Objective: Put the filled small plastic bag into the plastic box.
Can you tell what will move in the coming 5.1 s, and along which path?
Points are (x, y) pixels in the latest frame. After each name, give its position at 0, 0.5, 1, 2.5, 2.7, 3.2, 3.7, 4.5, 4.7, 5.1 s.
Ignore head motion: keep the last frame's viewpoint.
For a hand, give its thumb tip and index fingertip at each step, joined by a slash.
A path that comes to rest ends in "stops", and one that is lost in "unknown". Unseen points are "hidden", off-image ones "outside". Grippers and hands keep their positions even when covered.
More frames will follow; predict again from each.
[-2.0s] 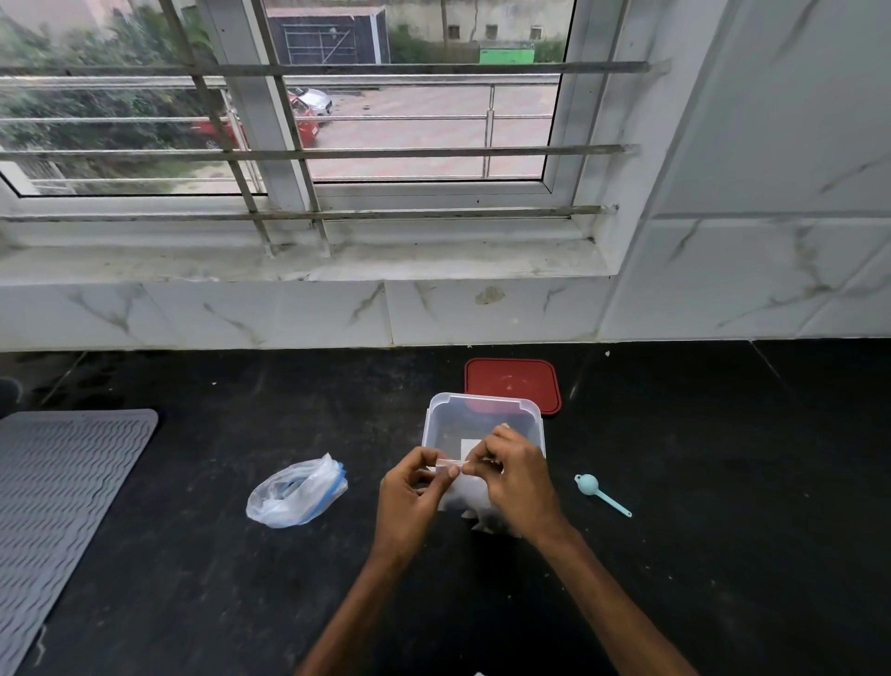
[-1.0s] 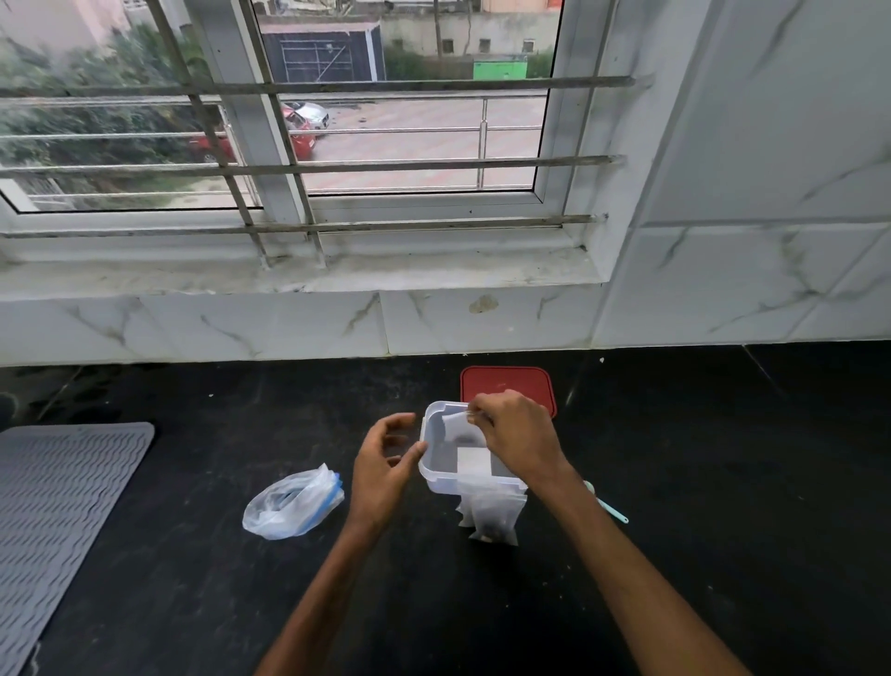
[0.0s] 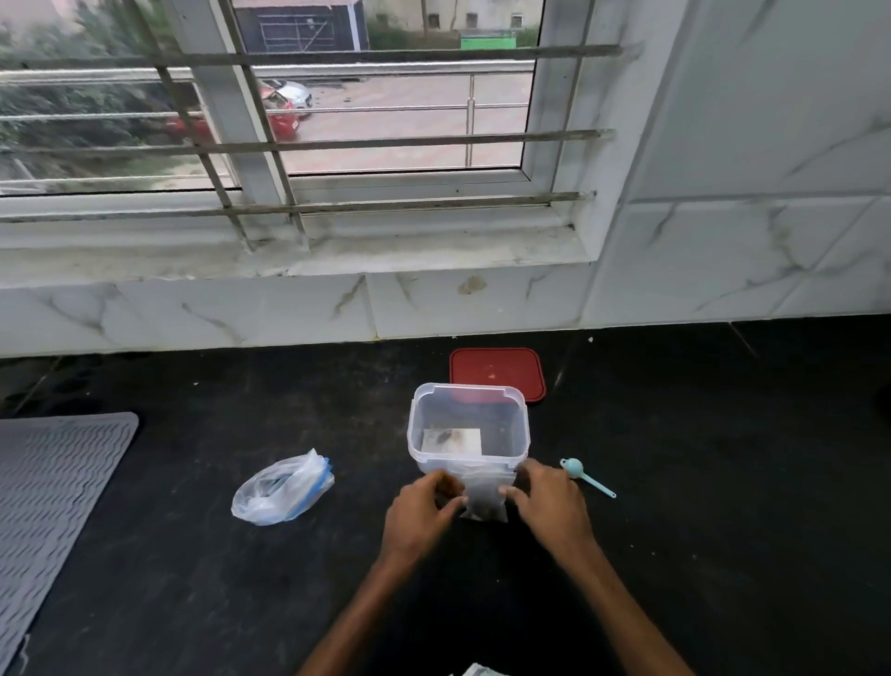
small clear bag of powder: (484, 498) (477, 513) (478, 464) (478, 444) (476, 441) hidden hidden hidden hidden hidden
small clear bag of powder: (473, 492) (473, 492) (473, 492) (473, 492) (473, 492) (465, 479) (462, 473) (463, 455) (463, 423) (454, 441)
left hand: (470, 499)/(462, 493) (465, 503)/(462, 499) (469, 447)/(458, 454) (470, 484)/(466, 467) (466, 482)/(462, 475) (458, 466)/(454, 453) (448, 459)/(444, 461) (446, 441)/(438, 440) (438, 408)/(435, 398) (406, 422)/(410, 409)
right hand: (503, 483)/(514, 470) (496, 510)/(498, 499) (487, 443)/(489, 444) (508, 440)/(497, 436) (488, 431)/(476, 415) (467, 464)/(468, 461) (459, 462)/(458, 454) (476, 443)/(480, 443) (478, 398)/(473, 391) (477, 452)/(451, 452)

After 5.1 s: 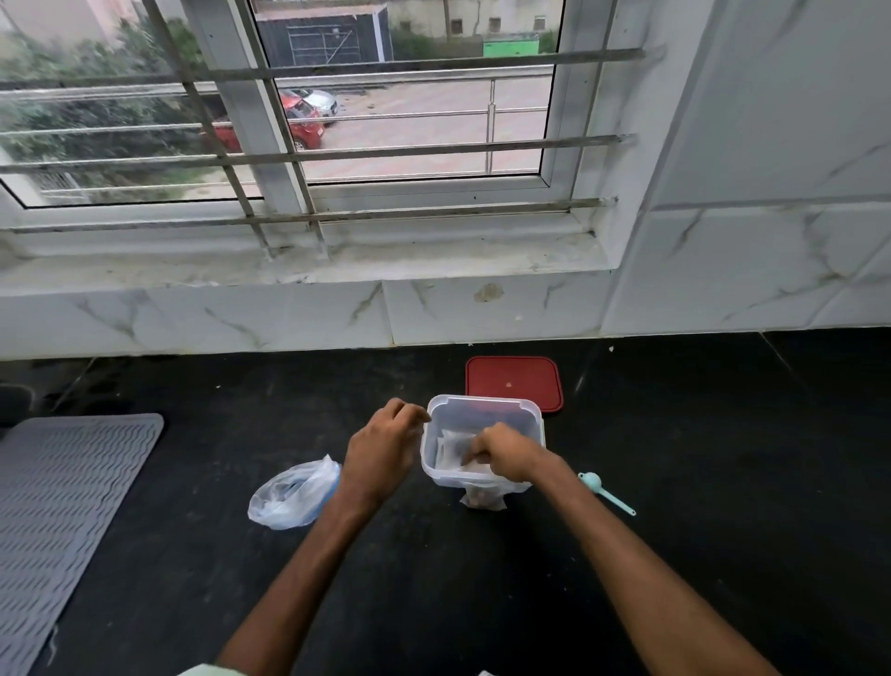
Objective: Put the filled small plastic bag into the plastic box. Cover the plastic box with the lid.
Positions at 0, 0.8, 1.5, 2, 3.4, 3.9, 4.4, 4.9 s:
clear plastic box: (482, 440) (482, 440) (482, 440) (489, 446) (490, 452) (488, 455) (487, 457) (493, 467)
red plastic lid: (514, 382) (514, 382) (514, 382) (514, 382) (532, 377) (537, 383) (562, 346) (492, 438)
small clear bag of powder: (471, 452) (487, 467) (487, 467) (487, 467) (487, 467) (487, 467) (487, 467) hidden
small clear bag of powder: (483, 498) (489, 498) (495, 502) (493, 428) (499, 461) (499, 461) (499, 461) hidden
left hand: (422, 432)/(426, 419) (479, 502)/(476, 489) (490, 489)/(479, 491) (455, 413)/(451, 387) (436, 464)/(432, 438) (443, 464)/(435, 441) (433, 451)/(418, 423) (441, 442)/(429, 416)
right hand: (494, 464)/(467, 463) (494, 517)/(488, 483) (502, 487)/(504, 482) (518, 441)/(503, 432) (580, 424)/(568, 414) (565, 361)/(554, 351) (610, 326)/(595, 314) (509, 401)/(493, 397)

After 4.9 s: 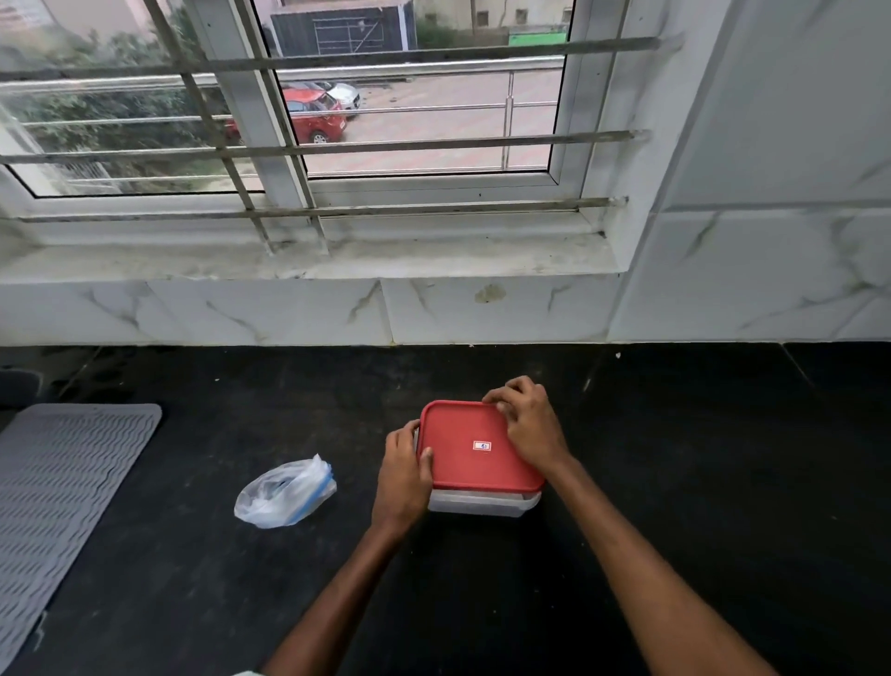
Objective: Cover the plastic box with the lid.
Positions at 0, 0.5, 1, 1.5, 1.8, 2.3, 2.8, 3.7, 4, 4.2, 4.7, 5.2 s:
clear plastic box: (480, 477) (484, 490) (485, 495) (486, 498) (484, 493) (486, 496) (482, 478) (476, 454) (463, 468) (460, 472) stops
red plastic lid: (482, 446) (486, 463) (489, 467) (489, 482) (486, 476) (488, 478) (484, 461) (478, 441) (462, 456) stops
left hand: (428, 448)/(418, 420) (419, 450)/(430, 428) (428, 448)/(427, 422) (434, 457)/(430, 429) (426, 455)/(432, 431) (436, 465)/(424, 438) (470, 459)/(446, 414) (470, 433)/(461, 388) (432, 401)/(425, 408) (426, 408)/(425, 418) (455, 430)/(457, 384) (434, 441)/(418, 445)
right hand: (502, 407)/(485, 402) (508, 422)/(493, 415) (517, 421)/(505, 415) (525, 440)/(521, 437) (522, 435)/(522, 438) (517, 433)/(531, 427) (511, 423)/(521, 404) (489, 423)/(504, 407) (487, 425)/(511, 440) (483, 422)/(494, 440) (477, 409)/(487, 426) (501, 431)/(509, 447)

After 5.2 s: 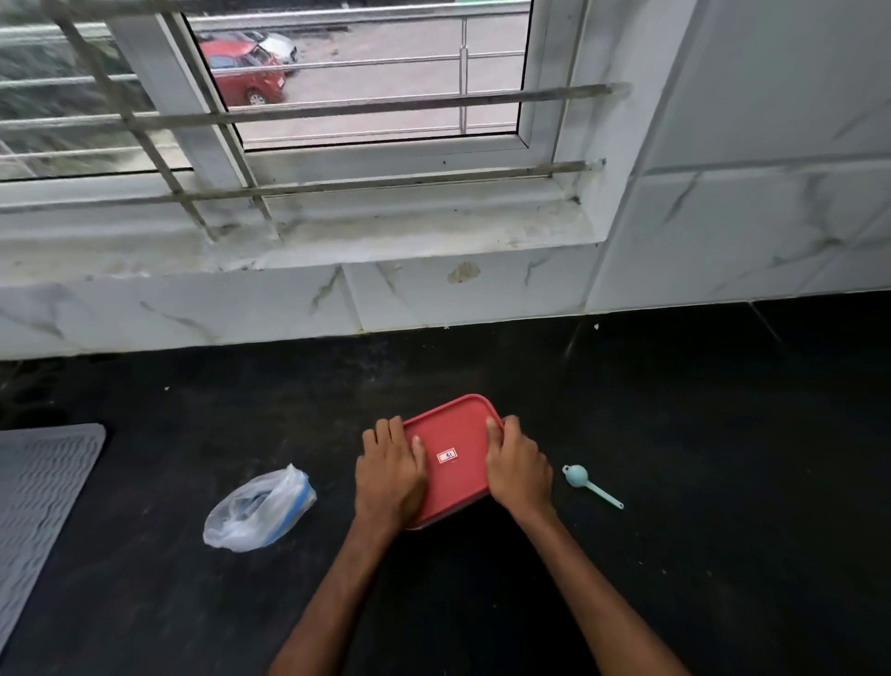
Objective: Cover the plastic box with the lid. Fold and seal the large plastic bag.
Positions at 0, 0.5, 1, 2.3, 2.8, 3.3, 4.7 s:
clear plastic box: (445, 470) (447, 452) (448, 457) (446, 441) stops
red plastic lid: (445, 457) (447, 444) (449, 437) (449, 419) stops
light blue measuring spoon: (589, 485) (589, 485) (580, 474) (479, 411) stops
large plastic bag with blue zip: (259, 510) (259, 510) (259, 510) (252, 509) (276, 478) (284, 471) (292, 504)
left hand: (419, 439)/(402, 441) (423, 410)/(409, 414) (452, 434)/(436, 391) (173, 508)/(178, 532) (232, 495)/(229, 494) (232, 499)/(229, 496) (227, 494)/(211, 494)
right hand: (489, 422)/(498, 435) (504, 410)/(498, 425) (566, 471)/(588, 447) (282, 464)/(314, 471) (299, 473)/(299, 471) (316, 445)/(315, 446) (295, 445)/(302, 472)

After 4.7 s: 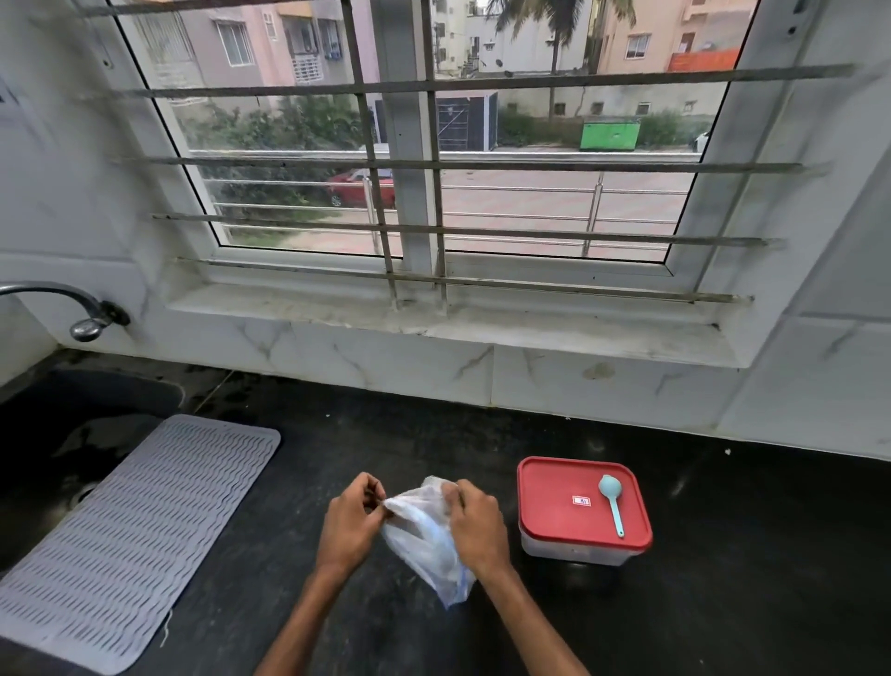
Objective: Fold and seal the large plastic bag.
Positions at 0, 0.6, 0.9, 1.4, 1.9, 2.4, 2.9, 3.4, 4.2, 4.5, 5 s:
large plastic bag with blue zip: (429, 538) (454, 506) (442, 494) (426, 522) (423, 537) (401, 520) (398, 510) (382, 502) (400, 527) (388, 515) (410, 513)
left hand: (388, 510)/(382, 505) (449, 545)/(434, 535) (390, 509)/(401, 512) (360, 475)/(371, 491) (409, 486)/(404, 496) (371, 466)/(386, 480) (355, 491)/(351, 524) (325, 494)/(334, 512) (375, 504)/(390, 509) (328, 500)/(349, 504) (352, 496)/(370, 507)
right hand: (449, 484)/(449, 510) (489, 469)/(486, 484) (495, 454)/(495, 467) (466, 465)/(465, 471) (457, 472)/(456, 474) (441, 474)/(447, 482) (466, 466)/(472, 495) (410, 516)/(435, 549) (420, 551)/(412, 545) (422, 562)/(421, 571) (432, 559)/(458, 579)

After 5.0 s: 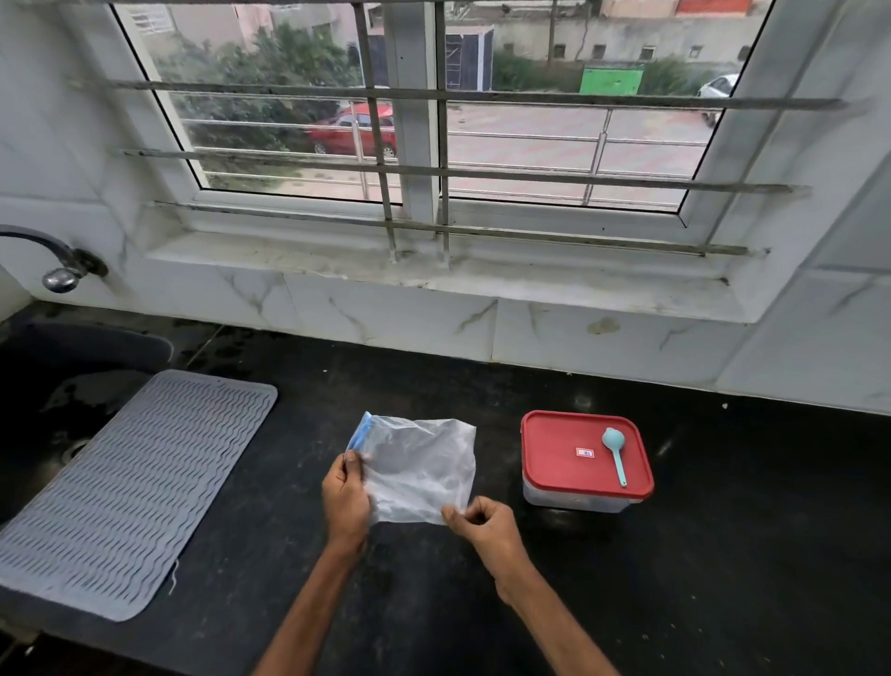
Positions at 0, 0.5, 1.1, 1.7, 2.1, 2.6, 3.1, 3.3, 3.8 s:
large plastic bag with blue zip: (416, 468) (431, 480) (436, 506) (415, 501) (421, 503) (404, 495) (400, 458) (402, 453) (395, 465)
left hand: (354, 453)/(373, 463) (378, 446)/(383, 468) (404, 459)/(400, 429) (408, 485)/(394, 463) (394, 481)/(377, 453) (386, 432)/(388, 430) (382, 407)/(386, 407) (380, 410)/(384, 406) (378, 405)/(378, 414)
right hand: (438, 512)/(465, 531) (451, 509)/(471, 522) (408, 507)/(418, 463) (433, 469)/(449, 440) (412, 465)/(428, 434) (410, 451)/(419, 438) (414, 407)/(413, 412) (408, 406)/(404, 393) (391, 395)/(391, 400)

